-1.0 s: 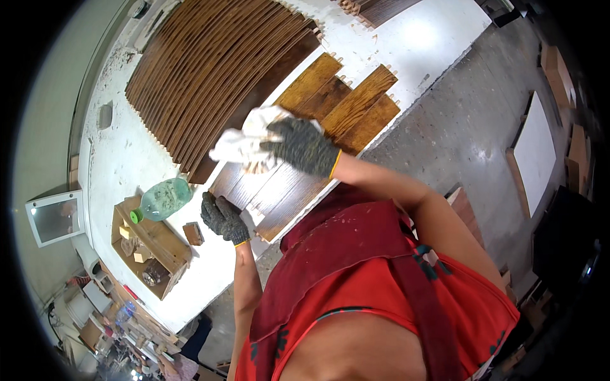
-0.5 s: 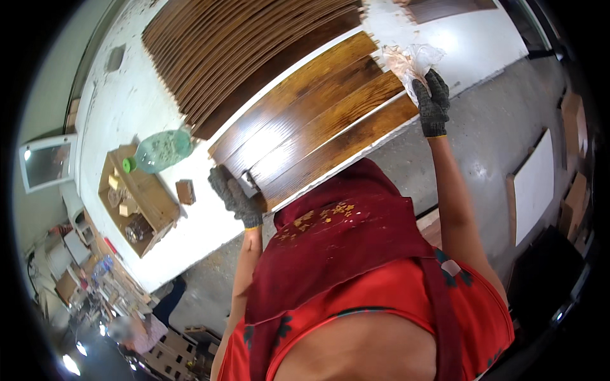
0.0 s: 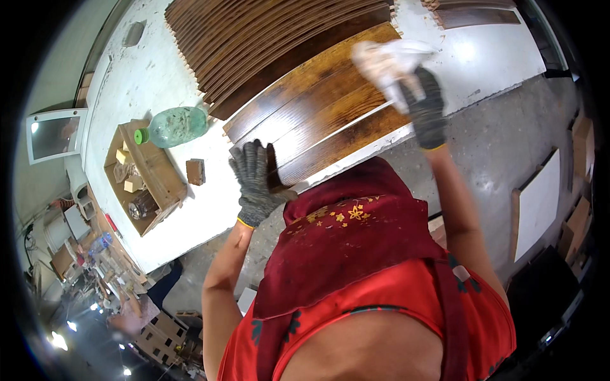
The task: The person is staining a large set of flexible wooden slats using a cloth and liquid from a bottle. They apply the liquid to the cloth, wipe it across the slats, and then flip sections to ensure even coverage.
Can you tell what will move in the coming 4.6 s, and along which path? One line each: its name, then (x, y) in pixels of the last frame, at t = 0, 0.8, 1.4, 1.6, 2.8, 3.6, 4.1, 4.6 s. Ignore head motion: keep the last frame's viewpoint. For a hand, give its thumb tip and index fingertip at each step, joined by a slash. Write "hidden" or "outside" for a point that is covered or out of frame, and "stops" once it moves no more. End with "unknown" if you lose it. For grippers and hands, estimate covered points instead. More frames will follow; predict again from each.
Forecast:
stained white cloth: (389, 65) (346, 66) (435, 32) (465, 52) (472, 67) stops
stained wooden slat: (341, 144) (352, 133) (352, 133) (352, 133) (334, 149) (325, 121) (334, 145) (337, 152)
stained wooden slat: (329, 122) (329, 122) (329, 122) (329, 122) (329, 122) (333, 132) stops
left hand: (293, 187)/(262, 147) (290, 181)/(258, 142) (294, 182)/(256, 142) (294, 183)/(256, 143) (254, 191)/(242, 181) (249, 174)/(234, 164) (261, 183)/(237, 173) (265, 190)/(251, 179)
right hand: (395, 85)/(402, 69) (361, 85)/(357, 73) (447, 51)/(450, 49) (473, 72)/(480, 60) (430, 91)/(430, 75) (417, 67)/(422, 56) (435, 103)/(435, 85) (433, 112)/(433, 90)

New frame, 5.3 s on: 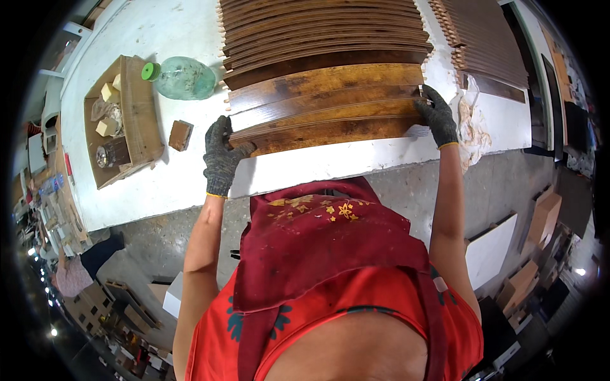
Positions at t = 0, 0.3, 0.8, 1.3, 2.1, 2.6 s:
stained wooden slat: (334, 133) (333, 149) (338, 153) (335, 156) (335, 156) (328, 152)
stained wooden slat: (332, 116) (331, 136) (336, 139) (333, 138) (333, 138) (327, 138)
stained wooden slat: (327, 99) (328, 120) (333, 123) (329, 122) (329, 122) (324, 125)
stained wooden slat: (324, 79) (324, 79) (324, 79) (323, 82) (329, 67) (329, 67)
left hand: (252, 148)/(224, 118) (259, 169)/(234, 130) (257, 176)/(249, 128) (233, 115)/(220, 101) (250, 128)/(235, 106) (265, 177)/(260, 123)
right hand: (415, 104)/(422, 88) (418, 121)/(427, 102) (410, 94)/(420, 79) (408, 82)/(421, 69) (420, 95)/(433, 72) (383, 154)/(374, 108)

